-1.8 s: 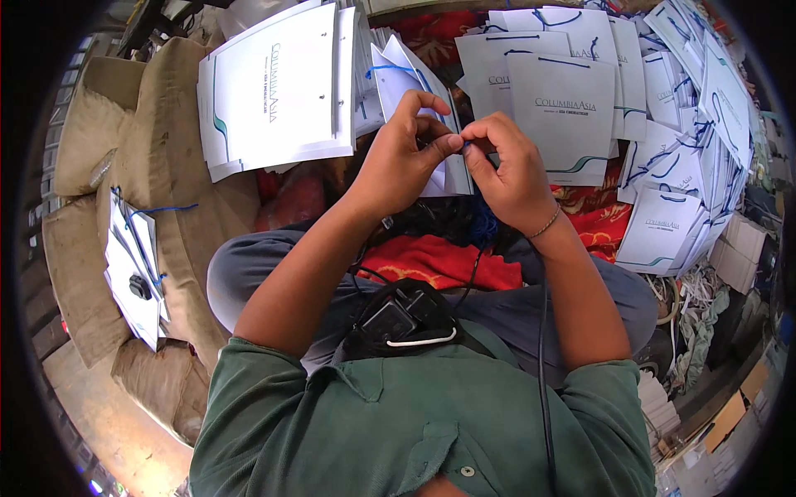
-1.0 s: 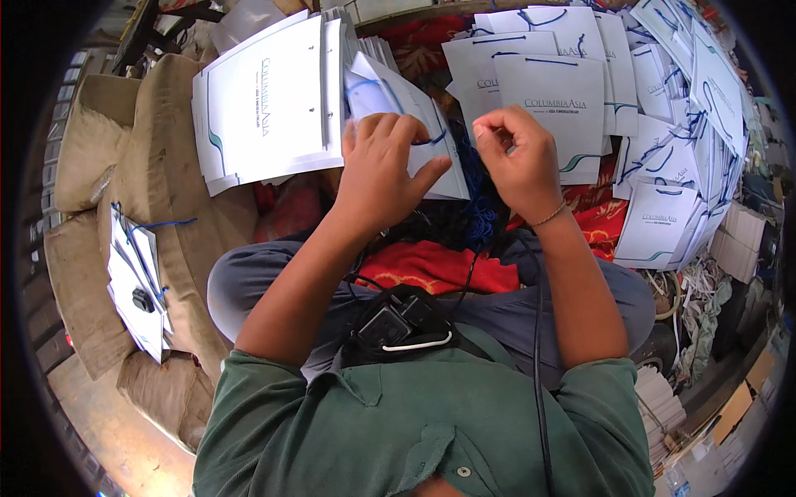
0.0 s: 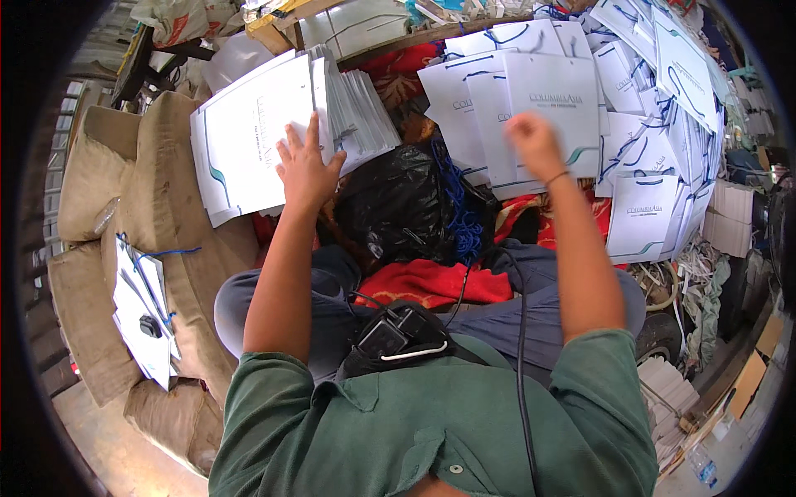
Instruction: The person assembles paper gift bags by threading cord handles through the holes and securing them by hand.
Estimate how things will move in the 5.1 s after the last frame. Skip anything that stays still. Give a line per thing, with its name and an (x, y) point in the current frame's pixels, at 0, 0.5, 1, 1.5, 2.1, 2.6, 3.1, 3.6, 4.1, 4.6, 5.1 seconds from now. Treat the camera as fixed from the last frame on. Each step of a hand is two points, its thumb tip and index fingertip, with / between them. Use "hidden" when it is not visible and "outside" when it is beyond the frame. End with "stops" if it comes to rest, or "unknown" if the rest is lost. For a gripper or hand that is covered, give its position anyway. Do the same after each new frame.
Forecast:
white paper gift bag: (555, 114) (555, 134) stops
white paper gift bag: (257, 134) (268, 136) (229, 111) (398, 163) (387, 185) (402, 192) (410, 196) (410, 198) (410, 200) (398, 191) (399, 194)
blue cord handle: hidden (451, 206) (460, 184) (465, 186) (440, 196) (437, 184) (434, 170) (434, 174) (429, 179) (431, 177) (429, 171)
left hand: (338, 153)/(309, 115) (332, 155)/(313, 116) (205, 136)/(202, 87) (333, 185)/(336, 148) (363, 181)/(355, 155) (394, 179)/(398, 158) (409, 189)/(415, 166) (413, 193)/(419, 169) (418, 180)/(421, 173) stops
right hand: (509, 129)/(511, 131) (449, 201)/(457, 205) (458, 160)/(458, 167) (466, 175)/(481, 175) (427, 180)/(449, 186) (428, 176)/(444, 179) (438, 171)/(441, 168) (435, 173)/(439, 169) (431, 178)/(434, 174) (433, 185)/(433, 178) (432, 177)/(429, 168)

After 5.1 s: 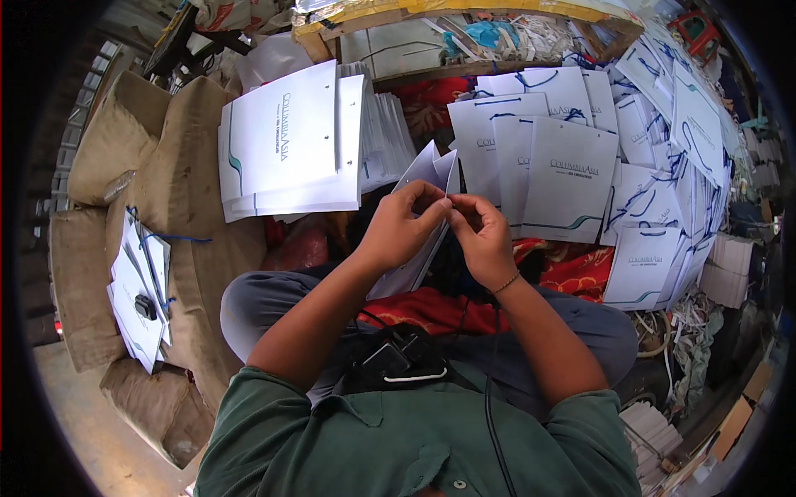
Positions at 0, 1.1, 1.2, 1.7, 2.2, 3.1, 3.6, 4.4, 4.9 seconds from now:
left hand: (441, 206)/(438, 199) (440, 215)/(441, 203) (441, 215)/(442, 204) (443, 217)/(444, 204) (440, 210)/(439, 206) (446, 215)/(442, 207) (440, 215)/(436, 210) (443, 211)/(437, 206) (449, 220)/(446, 209)
right hand: (452, 208)/(449, 199) (455, 209)/(460, 204) (455, 209)/(460, 204) (456, 211)/(459, 205) (453, 214)/(454, 207) (457, 212)/(471, 194) (452, 214)/(467, 195) stops

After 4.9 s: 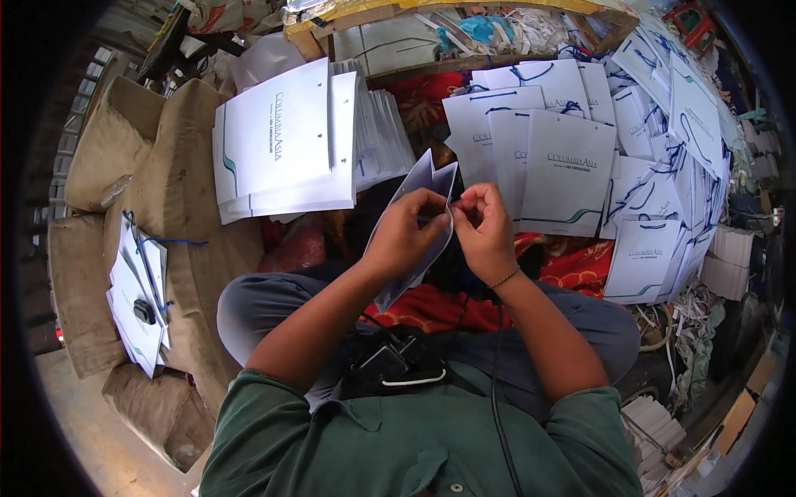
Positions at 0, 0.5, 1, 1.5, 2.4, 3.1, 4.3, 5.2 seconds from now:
left hand: (445, 217)/(442, 205) (445, 216)/(441, 199) (433, 207)/(439, 194) (437, 209)/(439, 195) (434, 206)/(432, 197) (437, 210)/(433, 212) (430, 210)/(429, 197) (437, 208)/(430, 208)
right hand: (452, 209)/(462, 194) (452, 210)/(455, 199) (452, 208)/(456, 200) (450, 209)/(456, 198) (440, 216)/(442, 207) stops

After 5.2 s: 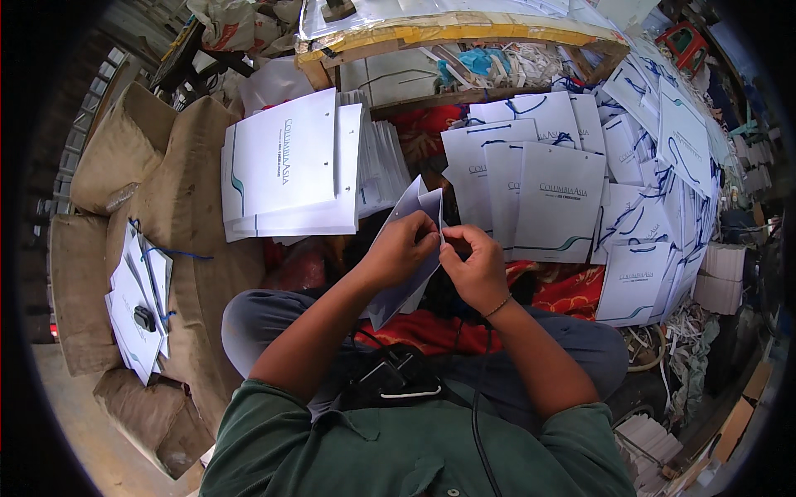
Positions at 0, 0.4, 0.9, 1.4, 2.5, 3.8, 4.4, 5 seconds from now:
white paper gift bag: (408, 248) (404, 250) (418, 254) (397, 238) (399, 237) (401, 239) (403, 260) (425, 256)
blue cord handle: (442, 236) (438, 239) (428, 211) (441, 226) (444, 231) (446, 234) (416, 210) (435, 218)
left hand: (434, 235)/(428, 235) (433, 237)/(428, 237) (417, 201)/(421, 201) (435, 221)/(427, 201) (443, 242)/(443, 228) (440, 238)/(437, 234) (398, 193)/(405, 194) (422, 272)/(422, 222)
right hand: (443, 247)/(444, 232) (441, 247)/(442, 230) (455, 238)/(455, 213) (444, 235)/(444, 219) (452, 238)/(456, 236) (453, 240)/(456, 230) (436, 252)/(440, 225) (435, 247)/(441, 240)

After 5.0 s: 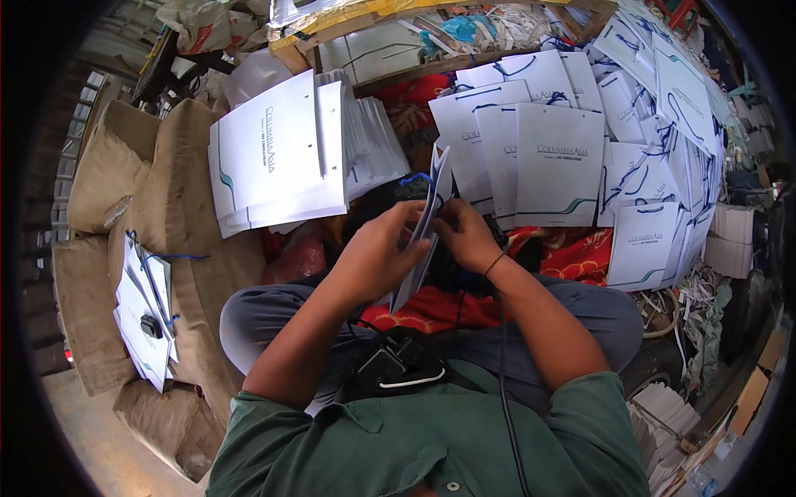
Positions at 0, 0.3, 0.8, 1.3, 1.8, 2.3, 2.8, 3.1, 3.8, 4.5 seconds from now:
white paper gift bag: (422, 230) (418, 211) (414, 209) (409, 201) (412, 201) (411, 203) (407, 197) (409, 193) stops
blue cord handle: (429, 189) (437, 177) (448, 180) (422, 164) (424, 164) (421, 165) (411, 175) (415, 170) (427, 201) (435, 202)
left hand: (418, 246)/(413, 194) (395, 229)/(390, 202) (390, 228)/(392, 188) (405, 231)/(410, 198) (407, 232)/(415, 198) (413, 220)/(418, 203) (425, 216)/(422, 219) (424, 221)/(420, 222) (425, 204)/(413, 179) (429, 214)/(429, 199)
right hand: (432, 220)/(438, 212) (456, 187)/(458, 185) (489, 175)/(482, 166) (431, 217)/(431, 209) (426, 222)/(428, 218) (426, 224)/(429, 220) (427, 232)/(428, 215) (435, 228)/(432, 211) (436, 217)/(430, 194) (441, 209)/(446, 206)

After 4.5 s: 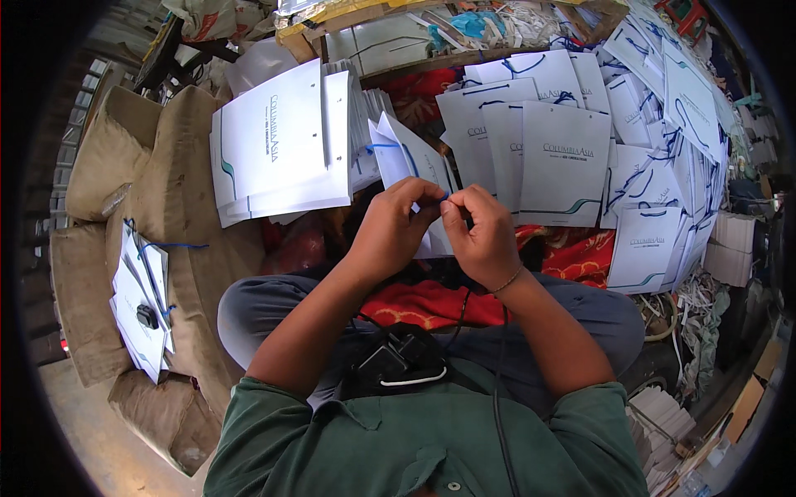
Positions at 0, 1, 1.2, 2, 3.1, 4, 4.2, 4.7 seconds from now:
white paper gift bag: (414, 184) (417, 192) (418, 191) (433, 168) (386, 229) (406, 206) (413, 211) (420, 211)
blue cord handle: (442, 196) (440, 203) (443, 204) (494, 168) (339, 173) (363, 169) (374, 175) (377, 174)
blue cord handle: hidden hidden hidden hidden (470, 207) (441, 182) stops
left hand: (435, 209)/(435, 193) (439, 209)/(429, 194) (438, 208)/(431, 208) (418, 214)/(427, 195) (364, 208)/(366, 172) (410, 197)/(413, 171) (423, 212)/(426, 179) (427, 213)/(431, 176)
right hand: (448, 204)/(453, 201) (447, 216)/(447, 205) (448, 213)/(451, 206) (535, 160)/(526, 159) (474, 205)/(473, 199) (445, 186)/(446, 178) stops

